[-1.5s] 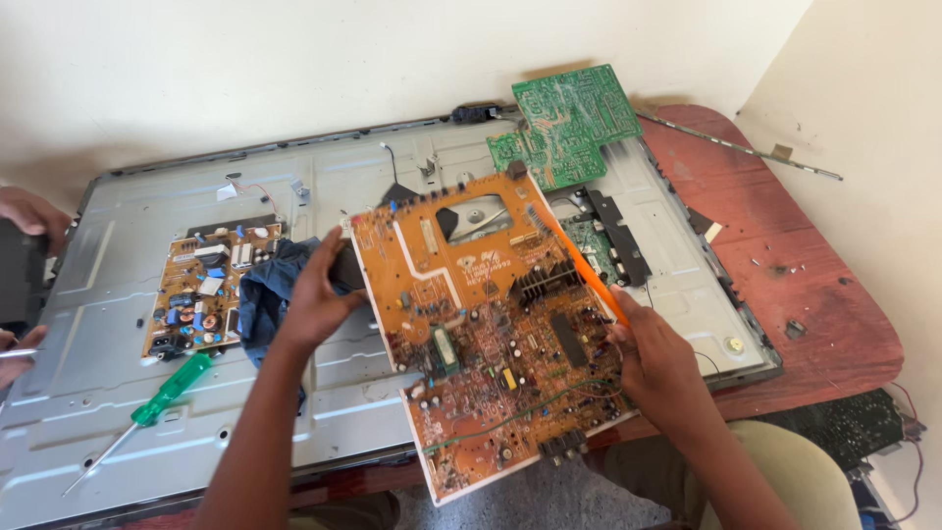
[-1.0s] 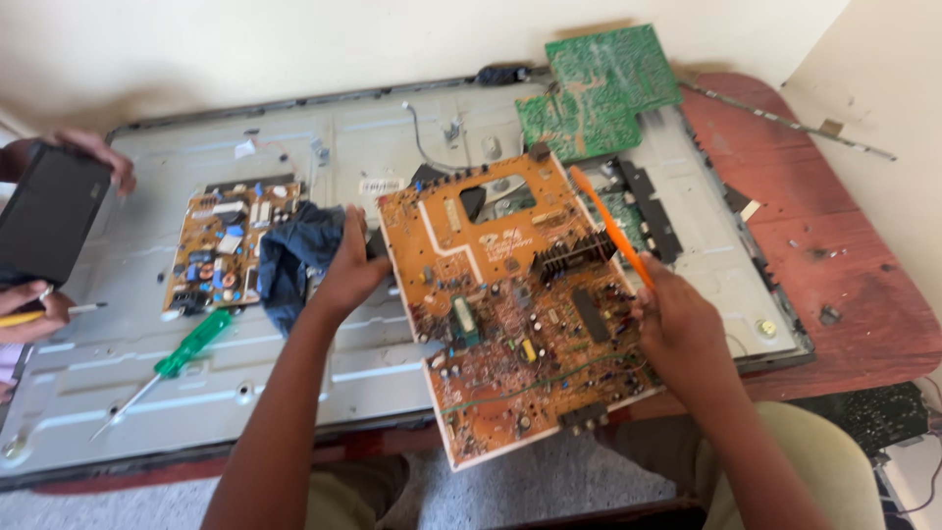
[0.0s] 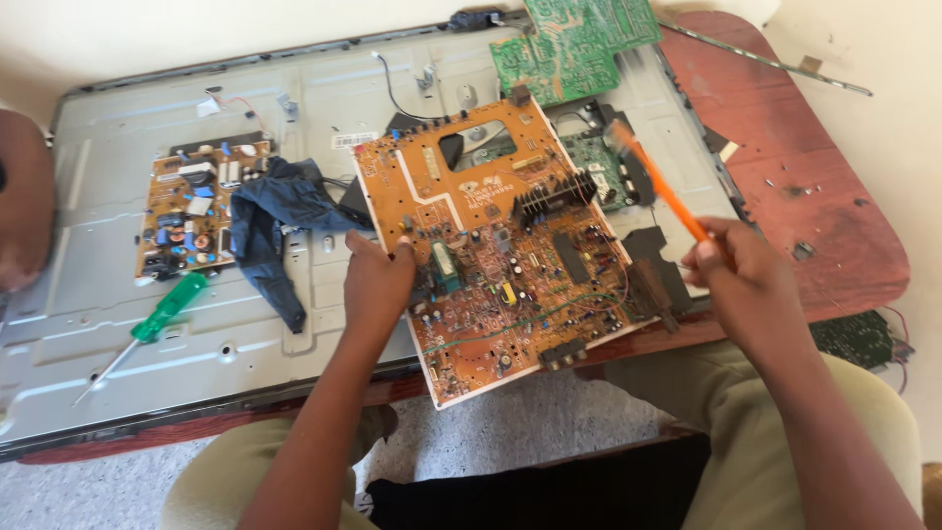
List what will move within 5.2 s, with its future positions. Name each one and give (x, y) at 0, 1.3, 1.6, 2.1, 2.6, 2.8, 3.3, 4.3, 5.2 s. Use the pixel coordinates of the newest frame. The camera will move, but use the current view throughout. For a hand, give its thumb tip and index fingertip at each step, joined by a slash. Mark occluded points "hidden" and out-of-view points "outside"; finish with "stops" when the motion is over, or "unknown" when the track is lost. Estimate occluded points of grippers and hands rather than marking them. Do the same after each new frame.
orange toothbrush: (665, 191) (651, 185) (684, 172) (636, 168) (631, 170) (620, 198) (644, 171) (587, 331) (546, 326)
left hand: (406, 243)/(349, 235) (395, 234)/(403, 257) (392, 233)/(404, 253) (395, 231)/(404, 253) (393, 230)/(402, 251) (394, 228)/(402, 250) (401, 217)/(394, 246) (512, 316)/(472, 257) (508, 313)/(468, 252)
right hand: (705, 242)/(694, 224) (668, 232)/(651, 233) (692, 220)/(668, 226) (649, 217)/(650, 215) (637, 214)/(633, 219) (624, 241)/(611, 243) (654, 228)/(641, 235) (614, 405)/(596, 344) (570, 403)/(552, 336)

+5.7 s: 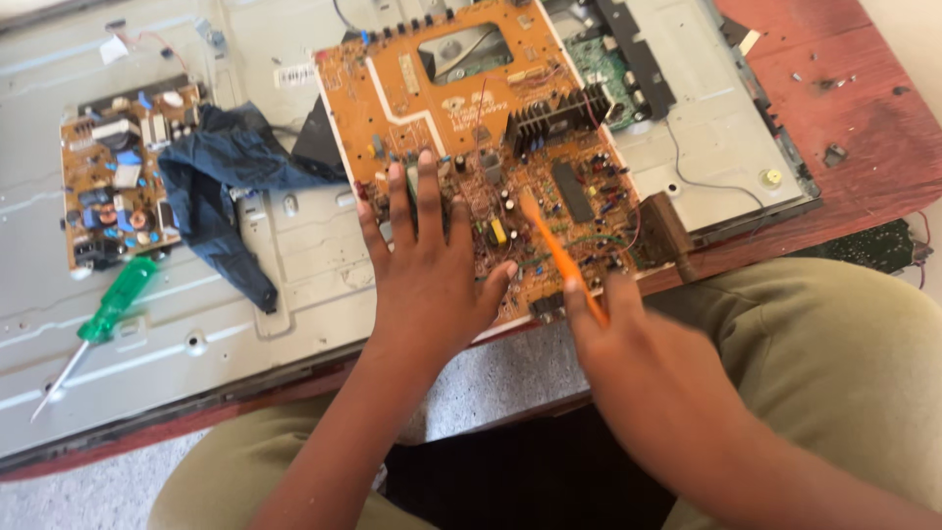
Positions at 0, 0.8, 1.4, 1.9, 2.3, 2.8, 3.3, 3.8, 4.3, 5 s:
large orange circuit board: (480, 171) (477, 169) (489, 183) (488, 173) (483, 172) (499, 180) (504, 181) (490, 174) (484, 173) (473, 183)
orange toothbrush: (562, 261) (569, 233) (600, 235) (508, 206) (507, 228) (526, 239) (512, 307) (501, 305) (489, 301) (529, 299)
left hand: (509, 269)/(454, 204) (504, 269)/(450, 204) (467, 279)/(433, 168) (457, 294)/(410, 150) (452, 295)/(412, 148) (443, 291)/(424, 153) (446, 271)/(424, 158) (444, 222)/(412, 159) (449, 220)/(411, 158) (437, 232)/(400, 169)
right hand: (615, 349)/(581, 283) (584, 307)/(563, 220) (609, 285)/(602, 227) (530, 268)/(517, 226) (537, 316)/(515, 251) (559, 328)/(540, 276) (574, 357)/(539, 312) (566, 361)/(533, 308) (558, 358)/(537, 318) (562, 378)/(529, 328)

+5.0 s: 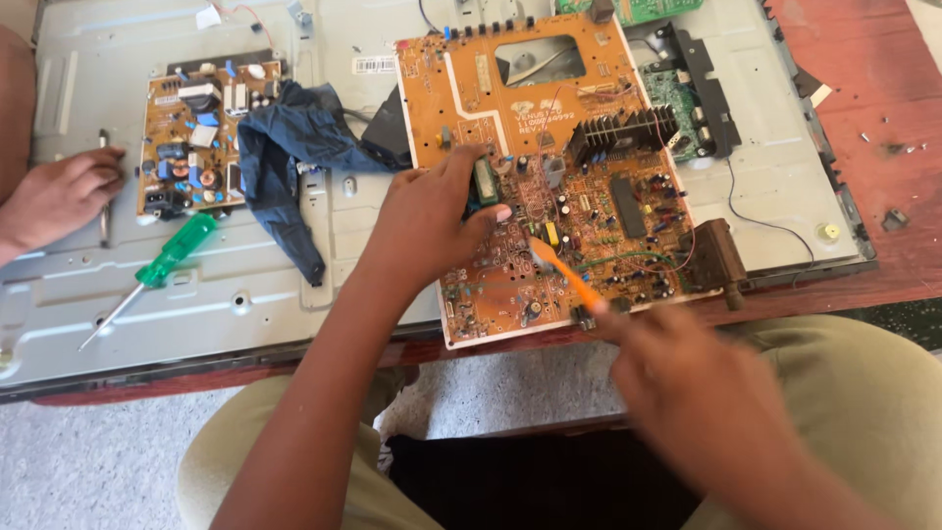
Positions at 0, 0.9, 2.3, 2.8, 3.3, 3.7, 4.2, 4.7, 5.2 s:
orange toothbrush: (586, 291) (598, 291) (713, 290) (657, 314) (739, 240) (682, 223) (674, 211) (632, 235) (687, 205)
left hand: (501, 218)/(476, 154) (498, 260)/(473, 133) (512, 262)/(468, 139) (510, 258)/(469, 143) (494, 218)/(471, 140) (515, 242)/(465, 138) stops
right hand: (608, 372)/(582, 319) (629, 378)/(601, 322) (757, 319)/(705, 291) (731, 338)/(687, 293) (789, 291)/(753, 249) (697, 281)/(684, 234) (688, 254)/(683, 215) (666, 281)/(651, 243) (716, 254)/(711, 219)

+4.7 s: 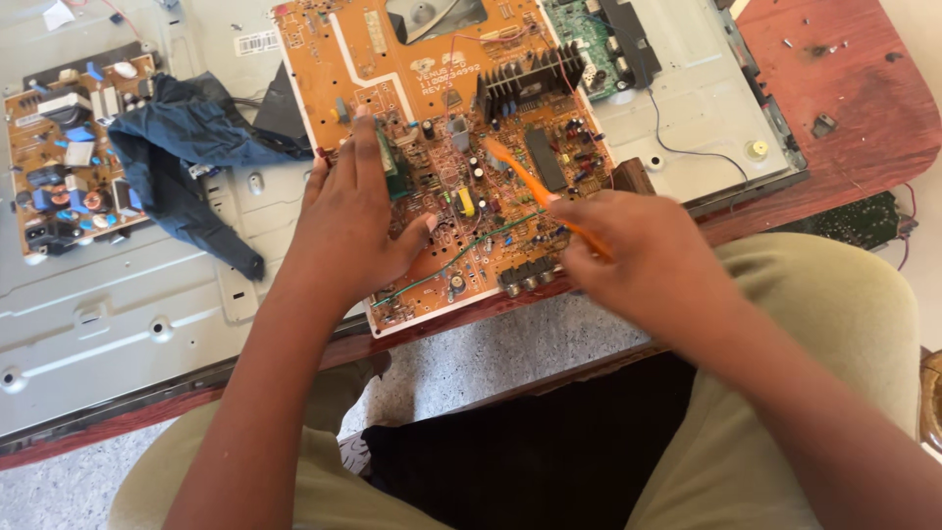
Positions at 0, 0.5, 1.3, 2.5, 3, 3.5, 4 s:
orange toothbrush: (543, 196) (597, 154) (553, 60) (493, 149) (492, 113) (569, 35) hidden
right hand: (584, 239)/(565, 200) (631, 202)/(623, 165) (580, 121)/(571, 119) (542, 166)/(534, 135) (524, 125)/(532, 113) (535, 124)/(568, 63) (537, 133)/(560, 99)

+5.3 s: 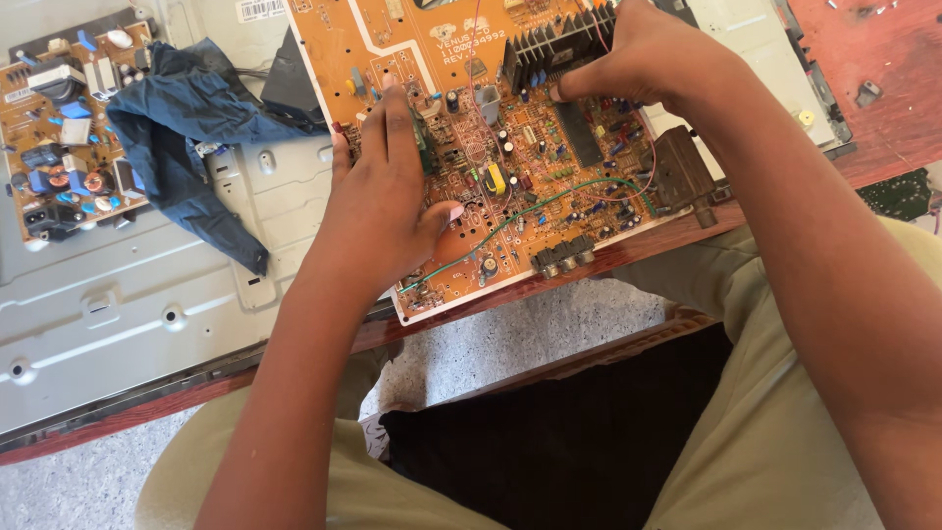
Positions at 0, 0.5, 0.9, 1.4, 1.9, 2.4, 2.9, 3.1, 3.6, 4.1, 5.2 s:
right hand: (566, 94)/(589, 45) (579, 98)/(575, 65) (575, 92)/(589, 71) (550, 119)/(549, 57) (546, 115)/(586, 61) (570, 162)/(629, 98) (561, 165)/(642, 15) (578, 156)/(621, 43) (581, 165)/(599, 51) (572, 164)/(608, 31) (560, 151)/(635, 94)

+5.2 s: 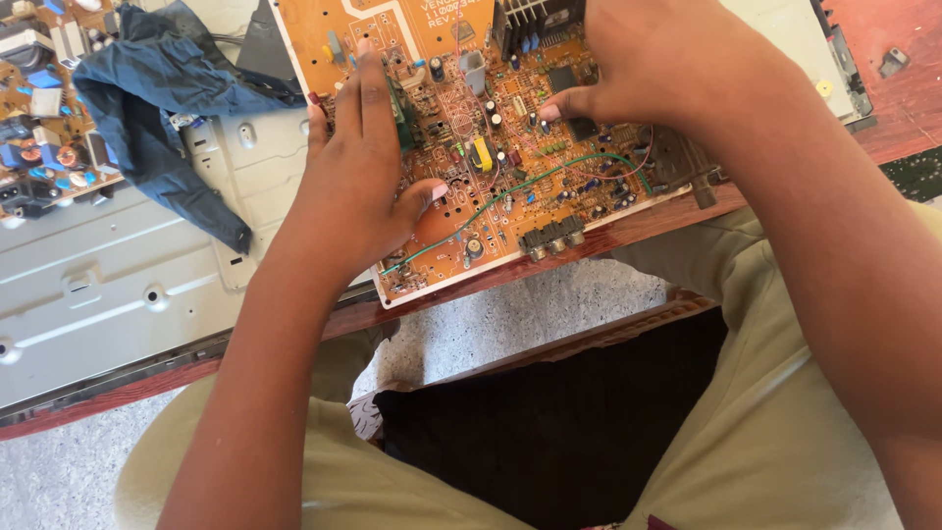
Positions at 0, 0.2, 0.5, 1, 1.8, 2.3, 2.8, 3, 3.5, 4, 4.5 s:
orange toothbrush: hidden hidden hidden hidden hidden hidden hidden hidden (632, 50) (771, 52) (696, 89)
left hand: (439, 189)/(360, 51) (439, 191)/(357, 53) (439, 192)/(357, 54) (441, 190)/(355, 55) (445, 193)/(367, 55) (445, 197)/(366, 61) (443, 192)/(363, 52) (443, 191)/(362, 52) (446, 194)/(368, 57) (458, 186)/(375, 54) (453, 172)/(378, 47)
right hand: (553, 124)/(635, 60) (549, 117)/(611, 5) (550, 115)/(611, 4) (548, 74)/(605, 16) (533, 78)/(617, 4) (542, 85)/outside (545, 77)/outside (543, 81)/(573, 29) (624, 37)/(619, 4) (809, 56)/(785, 57) (712, 111)/(697, 100)

